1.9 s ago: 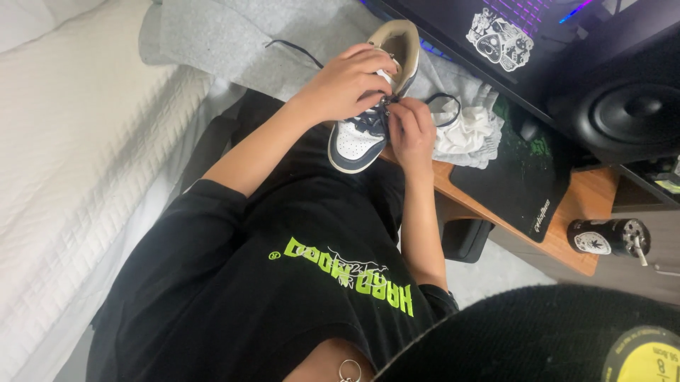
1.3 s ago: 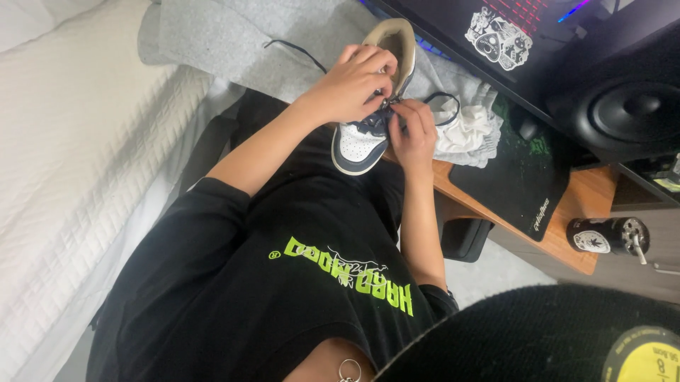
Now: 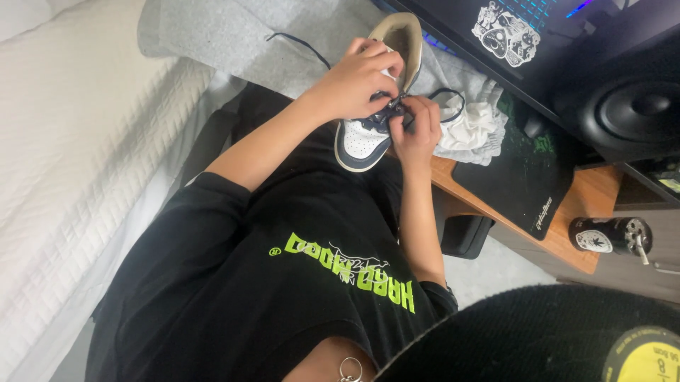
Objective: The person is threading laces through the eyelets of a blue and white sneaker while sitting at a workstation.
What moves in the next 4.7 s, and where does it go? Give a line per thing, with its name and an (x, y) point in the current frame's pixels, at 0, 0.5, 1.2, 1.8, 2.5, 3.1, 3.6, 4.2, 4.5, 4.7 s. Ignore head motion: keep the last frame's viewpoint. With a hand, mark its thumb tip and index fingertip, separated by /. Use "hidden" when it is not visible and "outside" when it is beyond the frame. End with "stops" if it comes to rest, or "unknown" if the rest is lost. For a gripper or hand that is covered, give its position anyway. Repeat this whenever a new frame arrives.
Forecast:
navy shoelace: (382, 112) (386, 113) (390, 108) (381, 114) (372, 104) (375, 100) (378, 100) (436, 127) (459, 123) (468, 107)
left hand: (391, 100)/(387, 101) (386, 91)/(390, 86) (380, 91)/(390, 90) (383, 86)/(387, 90) (381, 68)/(363, 73) (372, 19)/(354, 33) outside/(326, 6) (428, 116)/(434, 115) (442, 114)/(451, 120) (425, 88)/(438, 86)
right hand: (404, 109)/(405, 101) (405, 110)/(406, 106) (404, 110)/(401, 93) (402, 107)/(400, 84) (403, 107)/(401, 92) (393, 119)/(404, 109) (406, 125)/(401, 134) (452, 130)/(434, 145) (480, 129)/(463, 145) (513, 129)/(499, 147)

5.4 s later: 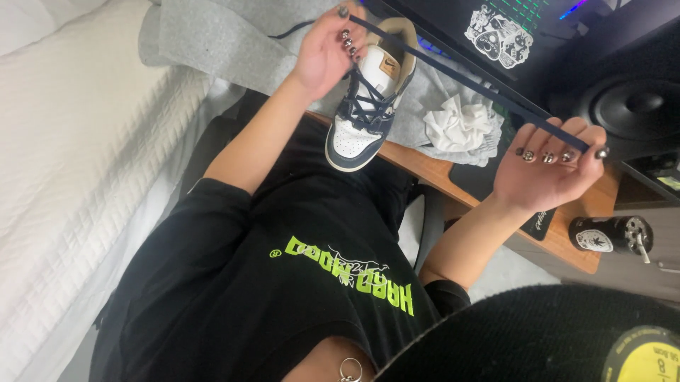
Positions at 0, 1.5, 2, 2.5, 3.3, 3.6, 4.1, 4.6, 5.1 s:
navy shoelace: (459, 79) (359, 92) (358, 92) (355, 92) (377, 83) (360, 101) (370, 101) (365, 103) (358, 99)
right hand: (594, 144)/(566, 159) (374, 102)/(370, 98) (382, 105)/(378, 109) (377, 108)/(367, 110) (449, 131)/(437, 140) (421, 146)/(416, 157) (438, 114)/(429, 124) (390, 95)/(389, 76) (354, 116)/(354, 106)

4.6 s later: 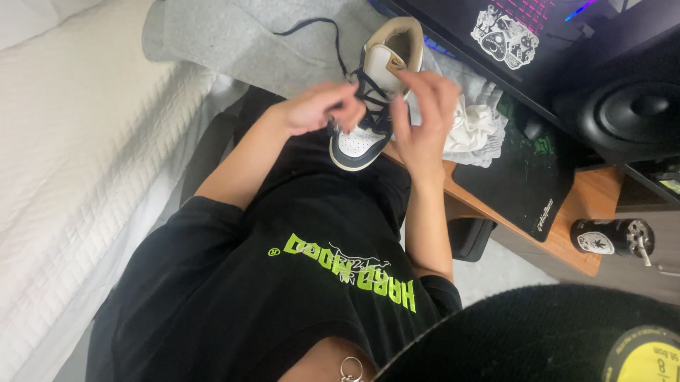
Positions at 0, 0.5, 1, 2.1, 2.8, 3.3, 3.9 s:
navy shoelace: (371, 103) (364, 99) (365, 102) (357, 99) stops
left hand: (355, 84)/(327, 117) (357, 106)/(322, 131) (367, 105)/(359, 136) (342, 85)/(342, 85) (347, 79)/(348, 80) (353, 80)/(354, 80) (351, 82)/(341, 85)
right hand: (396, 95)/(396, 76) (360, 115)/(359, 106) (377, 106)/(373, 105) (372, 90)/(368, 86) (369, 86)/(363, 79) (369, 85)/(366, 78) (378, 86)/(375, 85)

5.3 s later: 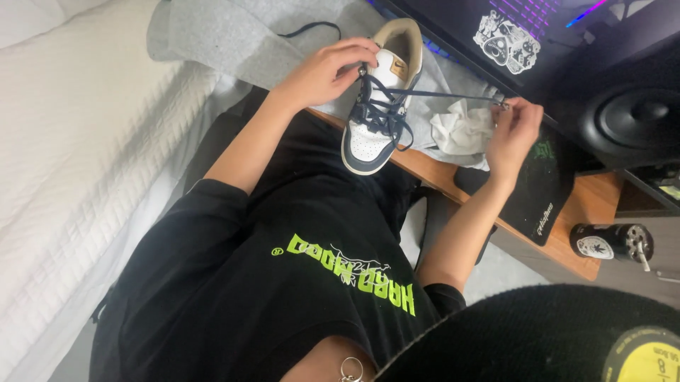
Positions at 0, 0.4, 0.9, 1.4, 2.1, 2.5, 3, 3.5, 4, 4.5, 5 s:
left hand: (354, 70)/(373, 70) (355, 70)/(369, 71) (357, 70)/(373, 69) (355, 69)/(369, 71) (364, 84)/(376, 75) (368, 93)/(368, 85) (367, 87)/(373, 74) (373, 96)/(370, 77) (372, 93)/(363, 77) (363, 84)/(358, 74) (374, 77)/(365, 85)
right hand: (513, 109)/(506, 103) (596, 141)/(592, 135) (416, 97)/(418, 104) (421, 92)/(426, 111) (447, 103)/(448, 96) (396, 94)/(397, 88) (410, 97)/(408, 97) (410, 97)/(402, 87) (423, 105)/(411, 97) (402, 129)/(404, 139) (437, 116)/(429, 127)

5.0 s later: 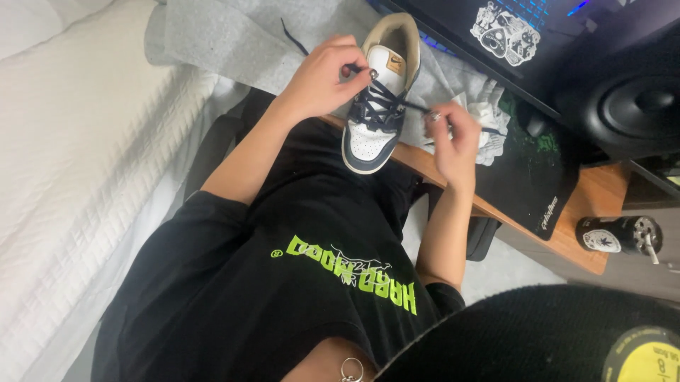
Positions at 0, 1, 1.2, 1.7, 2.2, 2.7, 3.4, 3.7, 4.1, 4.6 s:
navy shoelace: (380, 100) (382, 99) (383, 98) (380, 100) (381, 101) (377, 100) (373, 99) (364, 99) (381, 92) (379, 91)
left hand: (370, 74)/(360, 82) (365, 89)/(359, 90) (367, 95)/(356, 91) (365, 86)/(361, 96) (371, 85)/(366, 89) (366, 92)/(354, 85) (354, 90)/(347, 98) (343, 81)/(337, 91) (330, 85)/(335, 89) (310, 78)/(318, 78)
right hand: (435, 112)/(426, 123) (412, 99)/(417, 96) (408, 100)/(413, 96) (405, 105)/(407, 113) (418, 111)/(411, 111) (393, 90)/(378, 90) (391, 101)/(386, 105) (382, 113)/(378, 110) (437, 91)/(428, 100) (459, 98)/(445, 111)

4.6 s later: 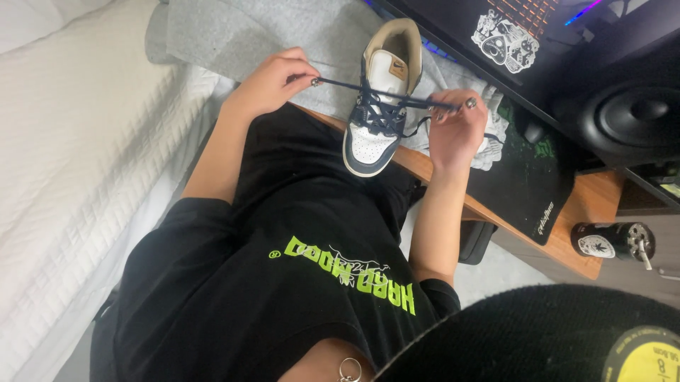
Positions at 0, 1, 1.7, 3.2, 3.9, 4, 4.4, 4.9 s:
navy shoelace: (382, 94) (357, 106) (361, 105) stops
left hand: (313, 80)/(321, 80) (349, 78)/(357, 82) (346, 74)/(354, 80) (348, 83)/(347, 92) (348, 73)/(353, 74) (349, 73)/(354, 74) (348, 75)/(354, 78) (353, 74)/(356, 79)
right hand: (462, 103)/(447, 116) (369, 87)/(370, 79) (383, 85)/(370, 77) (380, 87)/(370, 79) (377, 84)/(367, 77) stops

